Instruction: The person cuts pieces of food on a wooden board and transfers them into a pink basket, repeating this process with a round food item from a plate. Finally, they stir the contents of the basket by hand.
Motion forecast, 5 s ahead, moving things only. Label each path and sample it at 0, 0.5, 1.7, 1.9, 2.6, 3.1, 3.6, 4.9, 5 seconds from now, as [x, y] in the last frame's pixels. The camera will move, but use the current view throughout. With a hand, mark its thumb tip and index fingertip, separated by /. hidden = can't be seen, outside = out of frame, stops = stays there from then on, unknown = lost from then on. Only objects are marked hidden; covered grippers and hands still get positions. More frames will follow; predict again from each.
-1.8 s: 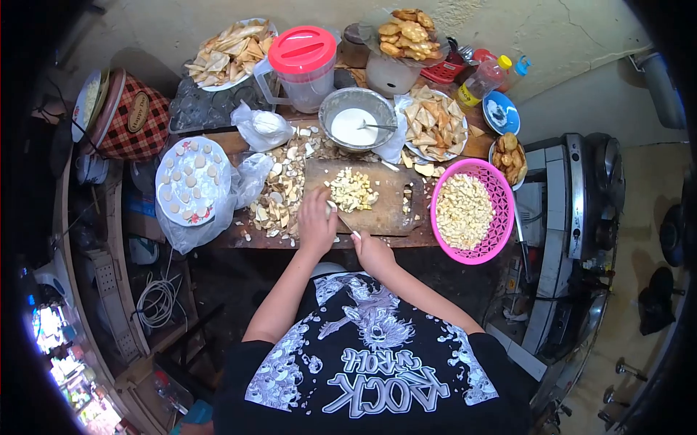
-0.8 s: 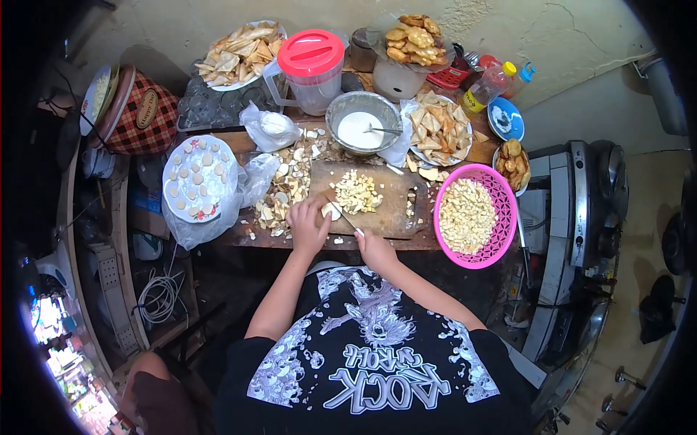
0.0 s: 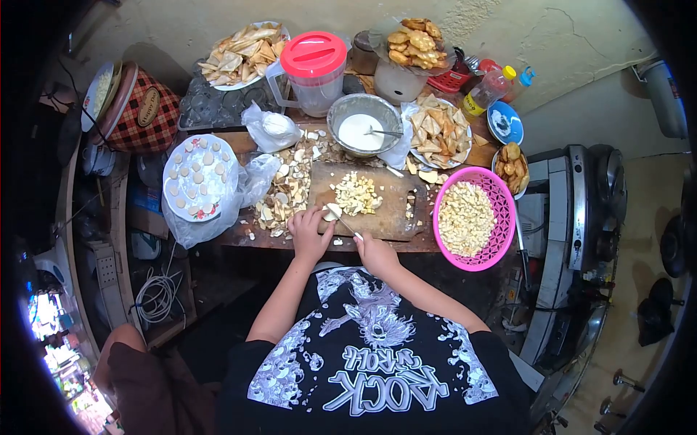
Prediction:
left hand: [332, 223]/[325, 212] [365, 206]/[363, 186] [330, 226]/[324, 216] [330, 226]/[324, 217] [352, 203]/[349, 185] [337, 198]/[331, 187] [326, 227]/[323, 221] [353, 203]/[348, 185] [341, 198]/[334, 184]

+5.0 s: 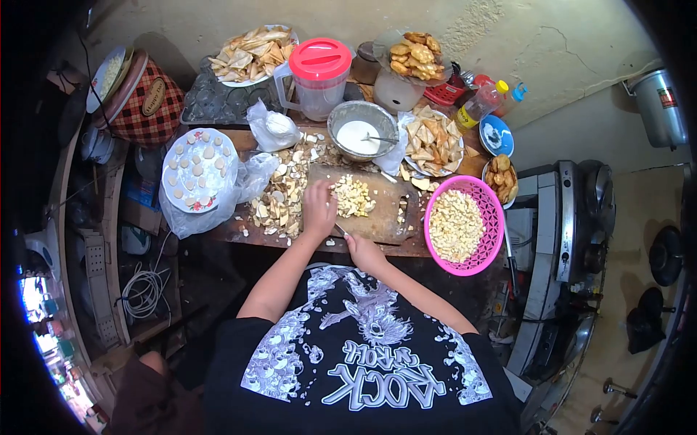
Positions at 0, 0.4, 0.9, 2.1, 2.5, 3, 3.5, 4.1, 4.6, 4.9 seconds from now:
small kitchen knife: [342, 231] [337, 227] [358, 223] [358, 230] [363, 224] [360, 219] [358, 222] [345, 225] stops
left hand: [336, 198]/[330, 184] [313, 221]/[308, 208] [327, 223]/[327, 203] [333, 208]/[325, 202] [330, 196]/[321, 187] [332, 213]/[325, 203] [320, 225]/[320, 202] [317, 228]/[313, 206] stops
right hand: [345, 237]/[353, 242] [349, 239]/[357, 243] [370, 239]/[371, 242] [364, 238]/[370, 244] [370, 234]/[373, 239] [368, 230]/[371, 237] [365, 232]/[371, 239] [356, 238]/[361, 243] stops

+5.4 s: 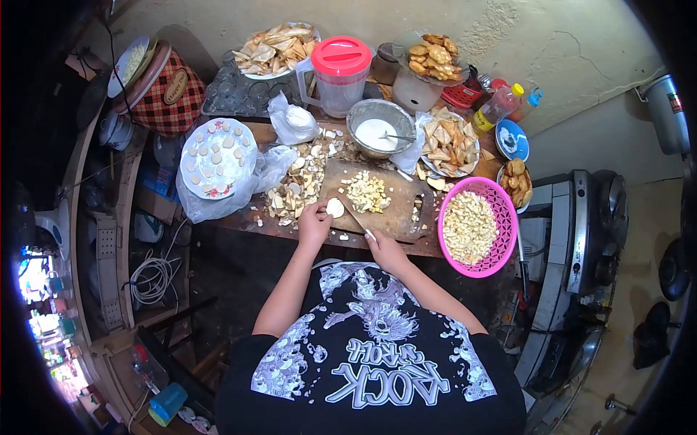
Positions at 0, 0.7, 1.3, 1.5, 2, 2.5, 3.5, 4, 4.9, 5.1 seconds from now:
left hand: [330, 218]/[325, 203] [335, 218]/[330, 201] [338, 219]/[330, 203] [338, 219]/[331, 204] [334, 203]/[331, 192] [365, 200]/[372, 185] [334, 219]/[330, 208] [334, 219]/[330, 210] [369, 203]/[371, 185] [368, 202]/[371, 185]

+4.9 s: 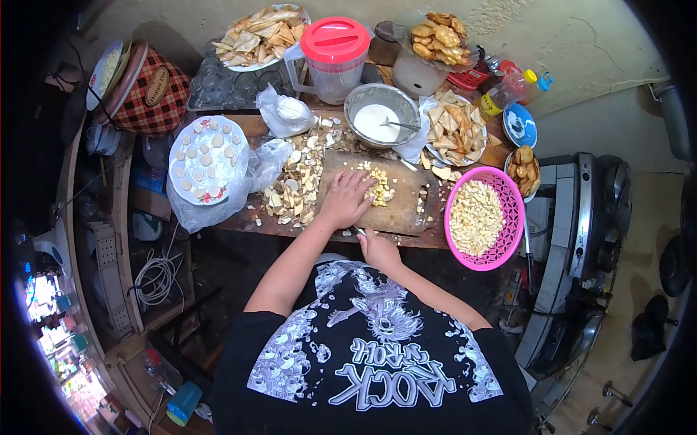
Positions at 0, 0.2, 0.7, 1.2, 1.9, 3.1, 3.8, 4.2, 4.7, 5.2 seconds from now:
small kitchen knife: [358, 229] [358, 229] [350, 219] [351, 219] [351, 222] [357, 226] [349, 218] [350, 219] [349, 223] [355, 229]
left hand: [371, 199]/[374, 179] [371, 198]/[374, 178] [338, 214]/[331, 197] [334, 219]/[329, 208] [334, 218]/[329, 210] [361, 193]/[362, 175] [330, 220]/[324, 210] [331, 219]/[327, 214] [330, 214]/[324, 207] [359, 205]/[360, 185]

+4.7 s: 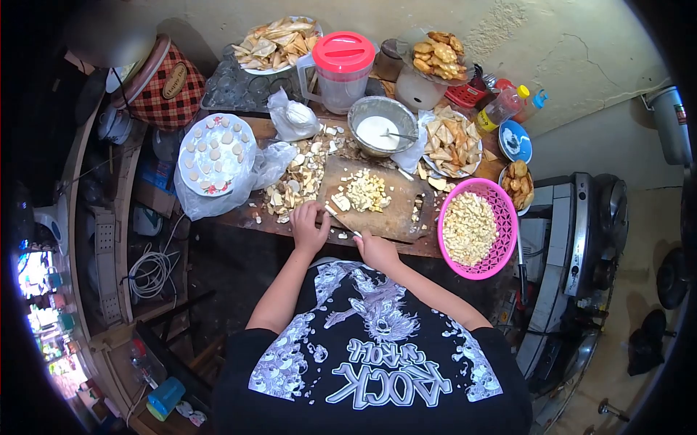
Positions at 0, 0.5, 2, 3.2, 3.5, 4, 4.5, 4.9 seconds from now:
small kitchen knife: [345, 225] [351, 232] [404, 227] [499, 252] [502, 252] [502, 253] [515, 244] [518, 246]
left hand: [328, 215]/[323, 208] [357, 208]/[358, 189] [381, 199]/[381, 192] [448, 261]/[462, 239] [453, 233]/[463, 227] [454, 260]/[477, 230] [474, 261]/[490, 240] [467, 230]/[480, 223]
right hand: [355, 239]/[365, 241] [352, 238]/[363, 241] [413, 246]/[408, 245] [494, 260]/[491, 258] [498, 261]/[493, 258] [498, 261]/[494, 259] [504, 258]/[501, 253] [507, 260]/[500, 259]

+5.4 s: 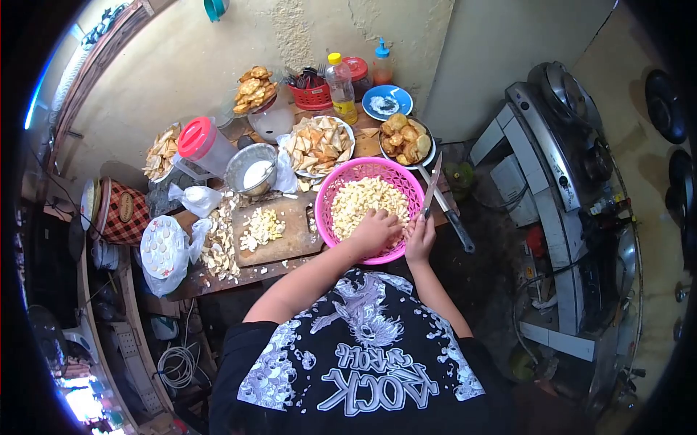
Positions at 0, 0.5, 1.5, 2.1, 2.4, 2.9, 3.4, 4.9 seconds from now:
small kitchen knife: [431, 191] [427, 191] [416, 201] [394, 208] [395, 209] [398, 210] stops
left hand: [389, 240]/[396, 229] [389, 222]/[396, 207] [381, 228]/[380, 212] [384, 243]/[381, 223] [368, 231]/[359, 201] [375, 243]/[375, 218] [376, 240]/[377, 228] [378, 207]/[380, 198]
right hand: [420, 215]/[413, 218] [417, 215]/[411, 218] [409, 219]/[407, 216] [391, 223]/[394, 220] stops

